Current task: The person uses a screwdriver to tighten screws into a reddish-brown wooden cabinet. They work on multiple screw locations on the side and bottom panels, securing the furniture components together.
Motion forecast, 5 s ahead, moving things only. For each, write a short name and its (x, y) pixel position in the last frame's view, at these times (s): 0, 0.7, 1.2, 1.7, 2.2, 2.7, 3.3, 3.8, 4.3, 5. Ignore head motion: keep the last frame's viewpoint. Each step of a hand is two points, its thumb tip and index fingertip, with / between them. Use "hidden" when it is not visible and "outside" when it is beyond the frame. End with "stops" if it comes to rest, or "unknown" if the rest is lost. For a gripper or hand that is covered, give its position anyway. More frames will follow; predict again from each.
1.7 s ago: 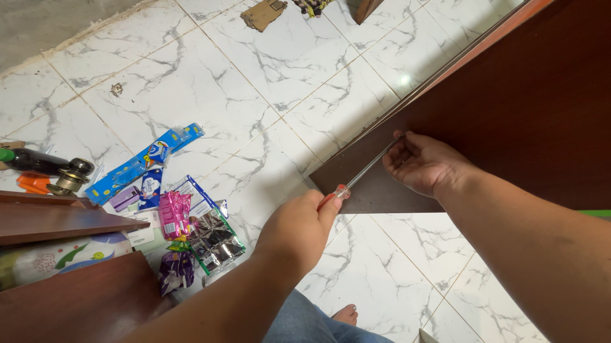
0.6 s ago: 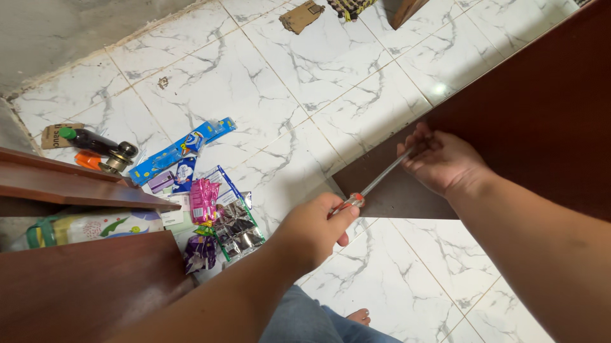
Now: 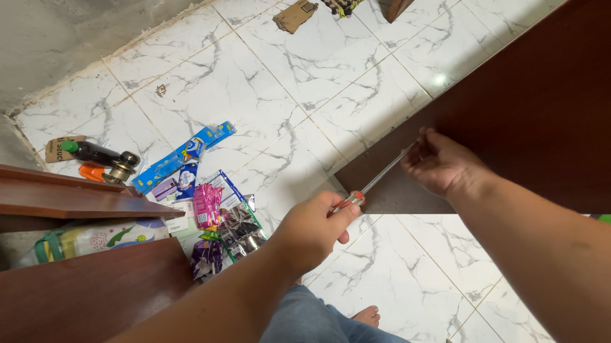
screwdriver with a clear and red handle: (370, 185) (418, 225) (423, 231) (423, 230) (425, 234) stops
left hand: (354, 210)/(350, 213) (396, 240)/(382, 240) (404, 249)/(389, 254) (408, 247)/(394, 253) (411, 250)/(397, 260) (414, 252)/(402, 260) (410, 254)/(396, 260) stops
right hand: (429, 129)/(424, 132) (470, 218)/(463, 215) (492, 250)/(491, 245) (487, 227)/(476, 226) (493, 225)/(481, 224) (486, 224)/(483, 227) (482, 226)/(478, 230) (485, 225)/(481, 229) (486, 225)/(482, 229) (483, 220)/(479, 223)

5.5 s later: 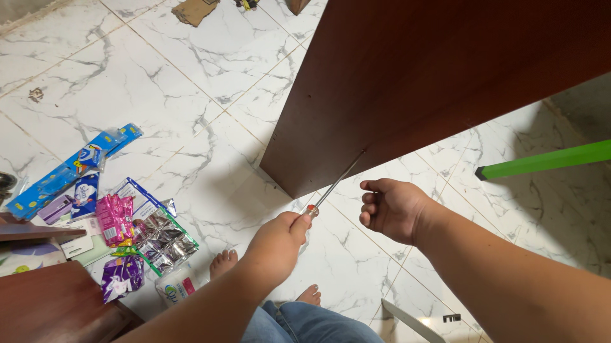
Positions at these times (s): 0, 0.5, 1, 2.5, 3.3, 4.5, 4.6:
screwdriver with a clear and red handle: (322, 199) (322, 198) (327, 195) (322, 194) (312, 185) (321, 186) (319, 185)
left hand: (306, 218)/(305, 228) (319, 222)/(300, 216) (314, 198)/(318, 219) (311, 204)/(302, 220) (295, 207)/(283, 196) (299, 184)/(301, 210) (300, 186)/(294, 206)
right hand: (370, 185)/(365, 188) (362, 186)/(351, 190) (337, 184)/(327, 191) (336, 174)/(330, 185) (333, 168)/(330, 181) (342, 169)/(329, 174) (345, 169)/(332, 175)

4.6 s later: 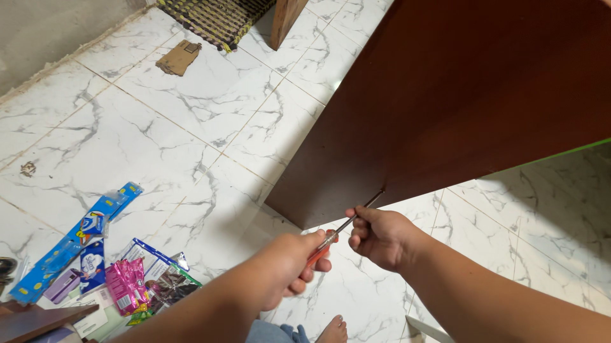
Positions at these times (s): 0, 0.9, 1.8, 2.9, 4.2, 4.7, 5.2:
screwdriver with a clear and red handle: (341, 229) (339, 234) (346, 244) (345, 241) (348, 244) (345, 245) (350, 247)
left hand: (325, 234)/(321, 254) (326, 261)/(314, 264) (330, 256)/(336, 277) (335, 270)/(321, 270) (340, 264)/(329, 273) (343, 269)/(319, 267) (349, 275)/(336, 282)
right hand: (361, 207)/(350, 215) (373, 200)/(368, 210) (366, 205)/(361, 219) (350, 224)/(343, 240) (357, 221)/(354, 232) (356, 225)/(351, 237) (380, 216)/(377, 222)

